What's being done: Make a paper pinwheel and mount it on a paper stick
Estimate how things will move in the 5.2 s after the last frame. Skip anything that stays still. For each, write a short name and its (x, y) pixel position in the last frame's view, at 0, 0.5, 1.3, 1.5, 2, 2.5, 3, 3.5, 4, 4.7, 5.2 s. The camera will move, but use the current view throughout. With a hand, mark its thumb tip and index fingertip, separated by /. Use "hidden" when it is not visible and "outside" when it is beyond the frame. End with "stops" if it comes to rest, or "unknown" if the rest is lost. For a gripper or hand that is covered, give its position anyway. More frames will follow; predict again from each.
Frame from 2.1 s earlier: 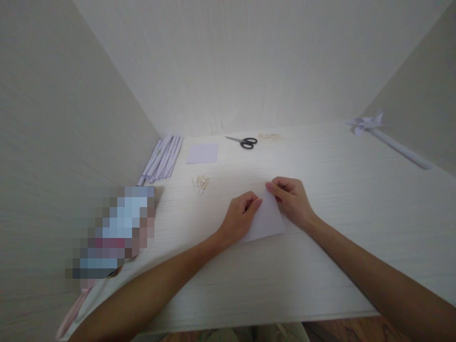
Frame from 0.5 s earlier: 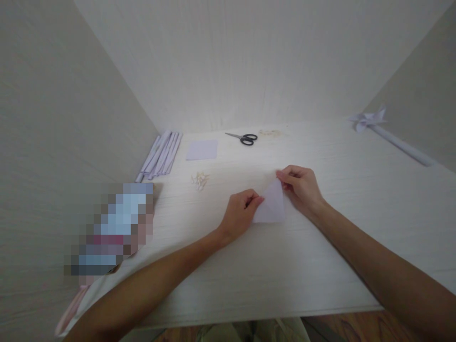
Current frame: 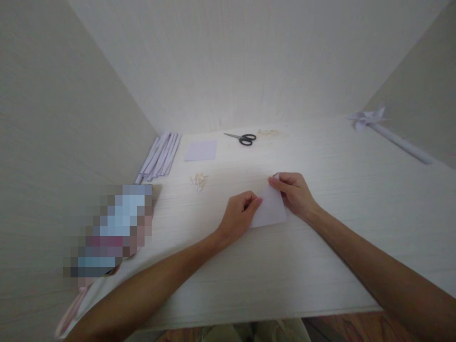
pale lavender paper square: (271, 207) (285, 190) (241, 175) (235, 173) (239, 174) (236, 174) (239, 173) (241, 169) (233, 168) stops
black-handled scissors: (242, 139) (242, 139) (242, 139) (242, 139) (239, 139) (240, 139) (268, 151) (277, 178) (275, 175) (268, 198) (268, 200)
left hand: (262, 198)/(256, 210) (261, 199)/(257, 213) (240, 176)/(244, 178) (234, 174)/(239, 178) (236, 174)/(241, 181) (236, 174)/(241, 179) (244, 179)/(244, 182) (241, 177)/(240, 184) (238, 175)/(244, 175) (236, 174)/(236, 179) (238, 176)/(238, 182)
right hand: (266, 181)/(276, 192) (289, 163)/(303, 176) (272, 174)/(267, 185) (287, 154)/(286, 171) (247, 137)/(249, 135) (245, 141)/(249, 142) (257, 161)/(263, 166) (254, 194)/(264, 190) (263, 187)/(264, 193) (269, 205)/(289, 217) (269, 208)/(289, 218)

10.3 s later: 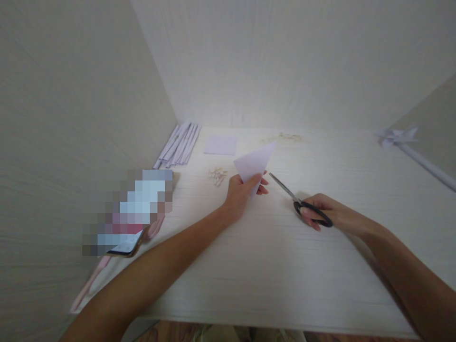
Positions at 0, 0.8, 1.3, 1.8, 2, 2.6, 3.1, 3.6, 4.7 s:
pale lavender paper square: (254, 164) (257, 166) (257, 167) (255, 167) (256, 170) (287, 190) (289, 197) (289, 193) (282, 195)
black-handled scissors: (299, 202) (285, 143) (270, 137) stops
left hand: (263, 174)/(265, 174) (263, 178)/(267, 181) (264, 178)/(268, 183) (263, 178)/(266, 183) (264, 180)/(267, 188) (278, 199)/(292, 189) (282, 190)/(288, 186) (289, 201)/(289, 184) (280, 193)/(275, 183)
right hand: (299, 211)/(314, 226) (291, 146)/(293, 145) (276, 141)/(276, 141) (277, 138)/(277, 141) (283, 163)/(280, 166) (305, 178)/(297, 182) (303, 178)/(294, 178) (302, 178)/(294, 176) (292, 183)/(288, 185)

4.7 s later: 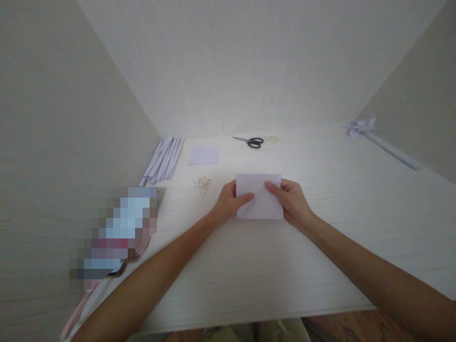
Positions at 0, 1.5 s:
left hand: (256, 194)/(253, 185) (243, 179)/(250, 188)

